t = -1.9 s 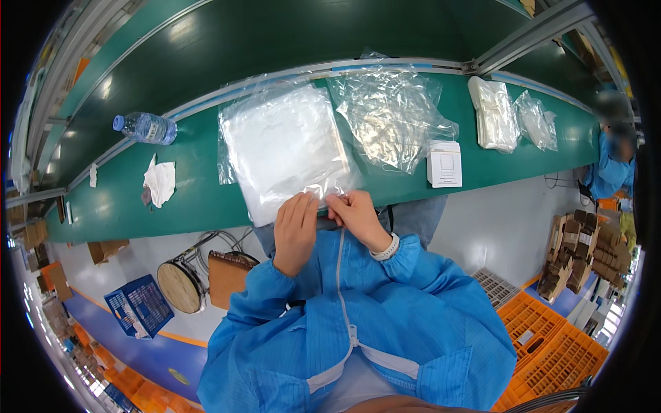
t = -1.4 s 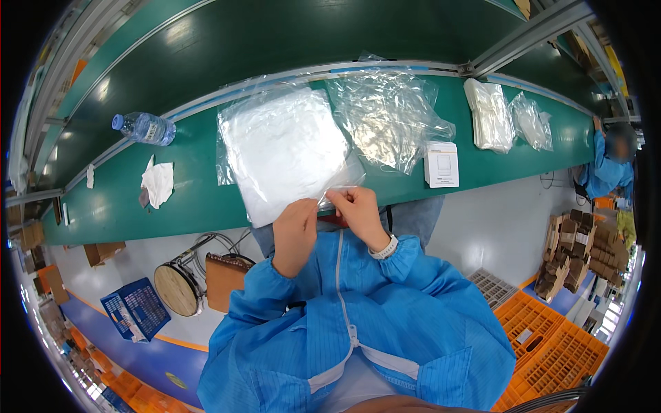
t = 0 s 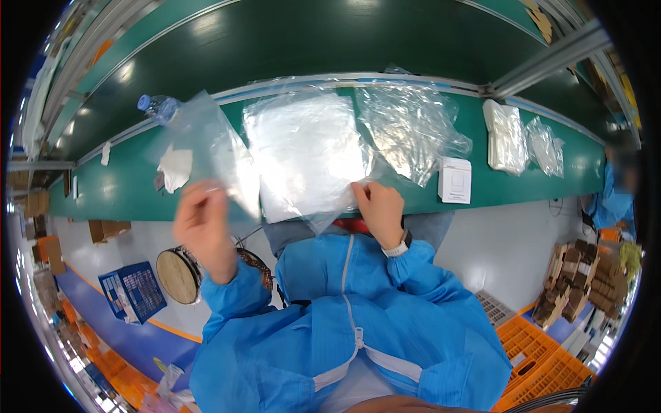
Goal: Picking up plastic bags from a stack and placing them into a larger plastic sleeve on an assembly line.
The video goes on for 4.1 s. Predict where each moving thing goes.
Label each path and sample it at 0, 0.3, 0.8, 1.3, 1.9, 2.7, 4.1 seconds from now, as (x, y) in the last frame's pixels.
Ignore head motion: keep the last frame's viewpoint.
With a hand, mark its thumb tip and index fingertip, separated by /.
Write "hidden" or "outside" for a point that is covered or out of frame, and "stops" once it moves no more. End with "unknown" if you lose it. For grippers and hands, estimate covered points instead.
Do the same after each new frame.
clear plastic bag: (215, 157) (325, 175) (323, 169) (324, 169) (316, 165) (333, 158) (397, 157)
left hand: (220, 193)/(218, 189) (333, 196)/(331, 190) (296, 183)/(291, 182) (322, 186)/(319, 183) (380, 229)/(380, 225) (387, 250)/(388, 243) (336, 210)/(334, 196)
right hand: (355, 185)/(366, 197) (337, 195)/(346, 190) (367, 181)/(367, 181) (351, 206)/(351, 198) (310, 149)/(295, 139) (381, 117)/(321, 106) (372, 186)/(385, 154)

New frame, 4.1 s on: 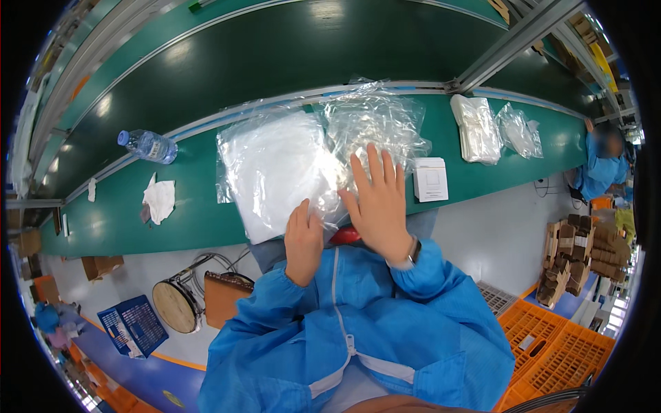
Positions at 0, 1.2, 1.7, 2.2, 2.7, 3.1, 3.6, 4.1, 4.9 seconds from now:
clear plastic bag: (370, 165) (381, 130) stops
clear plastic bag: (281, 176) (301, 185) (283, 173) (289, 168) (300, 174) (308, 177) (293, 168) (306, 174) (311, 183)
left hand: (318, 224)/(314, 211) (273, 209)/(274, 202) (321, 224)/(312, 209) (321, 201)/(322, 197) (280, 193)/(287, 194) (278, 198)/(282, 198) (321, 213)/(319, 206) (348, 245)/(347, 240) (368, 260)/(360, 251)
right hand: (348, 196)/(358, 163) (312, 233)/(311, 229) (323, 195)/(322, 201) (321, 199)/(333, 203) (345, 195)/(352, 202) (358, 196)/(367, 206) (314, 211)/(307, 191) (301, 182)/(301, 163) (282, 186)/(301, 135)

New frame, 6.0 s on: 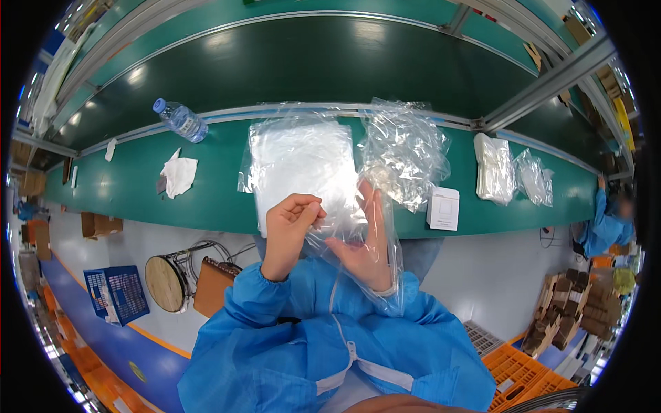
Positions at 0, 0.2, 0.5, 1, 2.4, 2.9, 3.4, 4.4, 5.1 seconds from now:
clear plastic bag: (351, 232) (359, 232) (398, 237) (410, 177) (407, 153) stops
left hand: (314, 205)/(318, 197) (306, 193)/(308, 188) (315, 186)/(315, 172) (380, 129)/(378, 133) (299, 248)/(303, 231) (306, 241)/(302, 238) (307, 236)/(307, 233) (294, 220)/(290, 215) (338, 255)/(340, 254)
right hand: (329, 240)/(373, 184) (353, 245)/(396, 194) (383, 248)/(427, 210) (415, 237)/(453, 207) (337, 253)/(340, 256) (330, 252)/(330, 252) (306, 235)/(310, 227) (333, 244)/(333, 244) (274, 201)/(290, 154)

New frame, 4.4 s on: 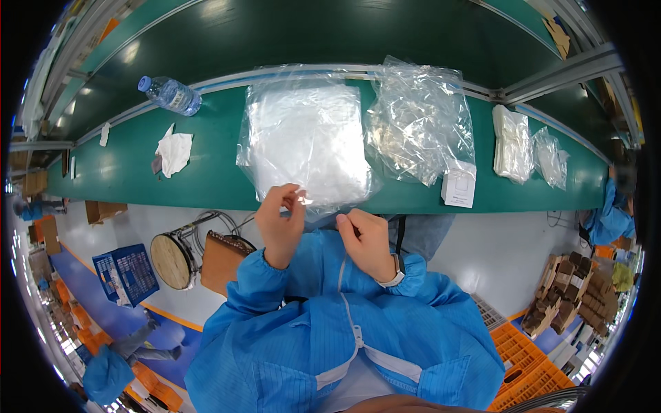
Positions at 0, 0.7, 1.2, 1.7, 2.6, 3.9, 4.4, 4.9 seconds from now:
clear plastic bag: (310, 155) (315, 156) (371, 140) (412, 119) (434, 114) (422, 127) stops
clear plastic bag: hidden hidden hidden hidden (305, 144) (308, 151) (308, 158) (308, 149)
left hand: (299, 193)/(296, 188) (348, 231)/(350, 229) (375, 250)/(383, 246) (365, 245)/(371, 230) (326, 223)/(321, 195) (322, 212)/(319, 211) (301, 198)/(301, 192) (326, 202)/(325, 195)
right hand: (343, 218)/(343, 218) (277, 172)/(293, 120) (326, 138)/(385, 82) (396, 102)/(422, 86) (422, 102)/(437, 79) (330, 205)/(330, 200) (355, 195)/(361, 199) (331, 197)/(332, 200)

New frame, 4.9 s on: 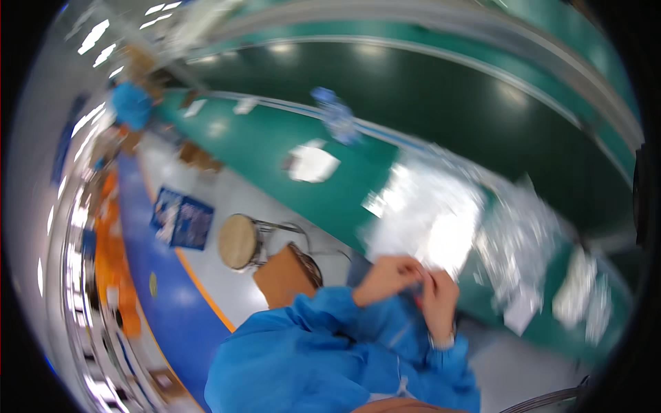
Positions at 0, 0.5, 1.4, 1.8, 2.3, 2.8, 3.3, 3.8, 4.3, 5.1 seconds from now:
clear plastic bag: (426, 227) (427, 227) (421, 248) (463, 245) (522, 243) (523, 250) stops
left hand: (417, 277)/(418, 270) (411, 255)/(414, 248) (446, 320)/(450, 317) (442, 343)/(452, 338) (430, 329)/(444, 322) (411, 298)/(423, 282) (391, 286)/(406, 276) (387, 290)/(399, 279) (413, 259)/(423, 245) (399, 284)/(411, 266)
right hand: (424, 274)/(423, 277) (441, 275)/(444, 282) (417, 267)/(422, 238) (430, 249)/(477, 218) (513, 229)/(536, 222) (506, 266)/(523, 252) (470, 316)/(483, 307) (434, 311)/(434, 317) (427, 300)/(428, 300) (427, 292)/(428, 294)

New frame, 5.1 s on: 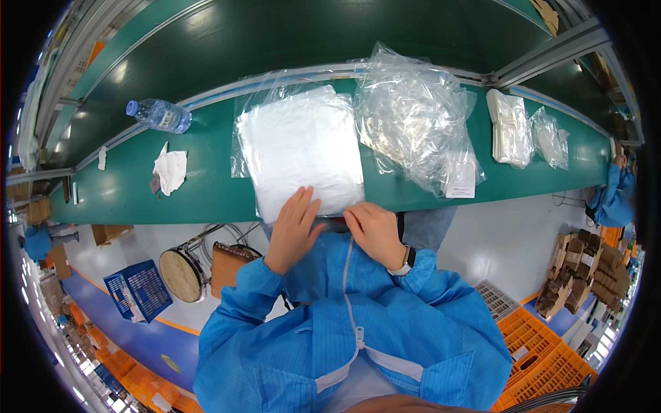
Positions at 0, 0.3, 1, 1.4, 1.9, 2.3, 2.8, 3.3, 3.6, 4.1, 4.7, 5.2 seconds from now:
clear plastic bag: (304, 153) (297, 162) (306, 162) (309, 171) (312, 170) (315, 175) (319, 176) (314, 167) (321, 171) (335, 176) (418, 108) (424, 115)
clear plastic bag: hidden hidden hidden hidden hidden hidden hidden hidden hidden (297, 169) (322, 165) (321, 166)
left hand: (317, 221)/(315, 199) (305, 225)/(308, 212) (331, 212)/(318, 215) (279, 190)/(283, 188) (342, 209)/(335, 206) (296, 190)/(291, 193) (331, 207)/(332, 203) (379, 239)/(382, 234) (308, 204)/(291, 185) (253, 163)/(265, 166) (254, 155)/(254, 158) (366, 243)/(367, 219)
right hand: (346, 215)/(349, 215) (348, 214)/(351, 215) (334, 196)/(334, 195) (349, 184)/(354, 188) (333, 206)/(343, 194) (356, 191)/(361, 197) (329, 219)/(327, 208) (288, 210)/(273, 163) (298, 201)/(296, 141) (303, 217)/(304, 150) (391, 102)/(413, 77) (410, 146)/(418, 120)

